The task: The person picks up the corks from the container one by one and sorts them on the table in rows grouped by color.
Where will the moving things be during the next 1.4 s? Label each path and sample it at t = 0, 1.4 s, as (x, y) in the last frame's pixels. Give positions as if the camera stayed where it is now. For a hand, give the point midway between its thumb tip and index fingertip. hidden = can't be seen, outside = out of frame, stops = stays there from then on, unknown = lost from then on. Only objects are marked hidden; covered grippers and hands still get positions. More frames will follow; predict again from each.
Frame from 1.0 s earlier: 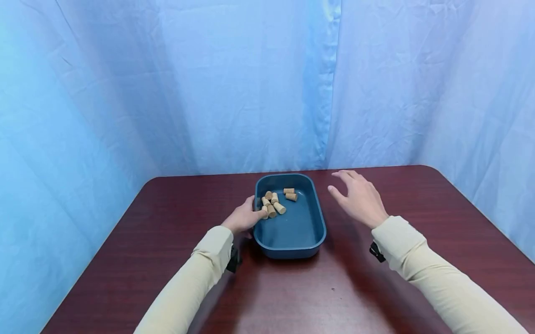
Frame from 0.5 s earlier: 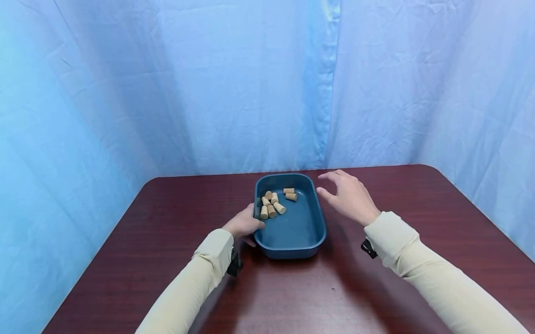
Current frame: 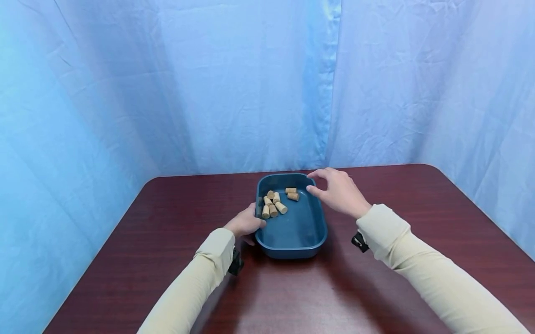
right hand: (312, 183) (300, 183)

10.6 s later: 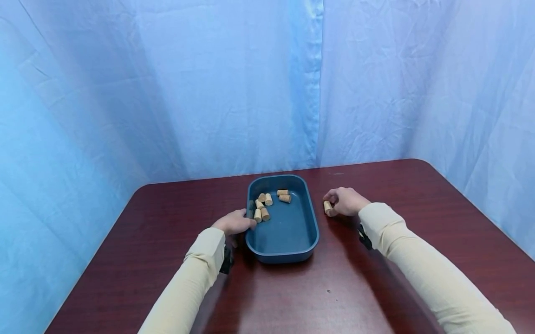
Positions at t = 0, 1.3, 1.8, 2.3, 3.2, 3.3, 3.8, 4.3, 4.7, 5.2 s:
right hand: (329, 206) (313, 183) (295, 186) (281, 188) (267, 197) (266, 198) (262, 205) (261, 211) stops

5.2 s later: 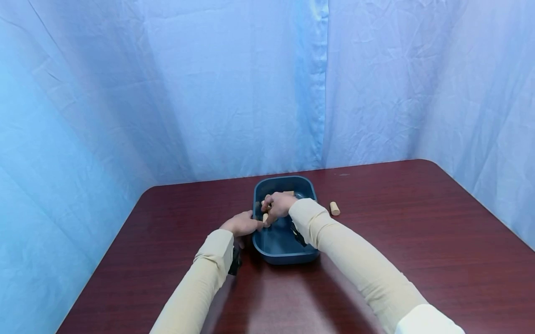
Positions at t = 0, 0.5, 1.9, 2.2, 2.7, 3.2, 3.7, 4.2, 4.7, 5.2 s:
light tan cork: (266, 218) (266, 219) (275, 198) (276, 196) (285, 190) (302, 186) (319, 186) (332, 188) (340, 194) (346, 201)
right hand: (267, 216) (269, 220) (278, 199) (280, 197) (287, 191) (304, 187) (320, 187) (333, 189) (342, 194) (347, 201)

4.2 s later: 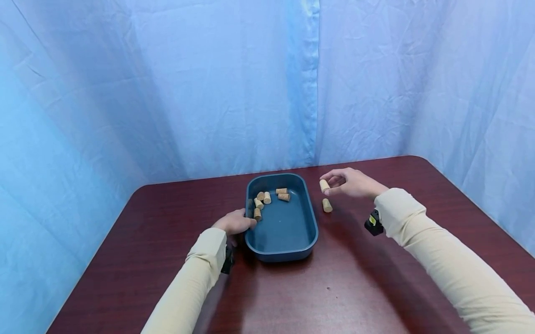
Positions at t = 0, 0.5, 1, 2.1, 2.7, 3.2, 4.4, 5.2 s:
light tan cork: (324, 186) (332, 191) (338, 198) (341, 203) stops
right hand: (326, 186) (335, 192) (340, 198) (343, 203) stops

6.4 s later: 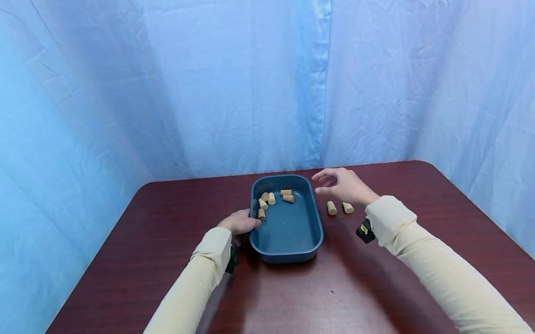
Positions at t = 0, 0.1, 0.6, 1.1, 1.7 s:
right hand: (319, 185) (315, 184) (296, 183) (284, 181) (275, 191)

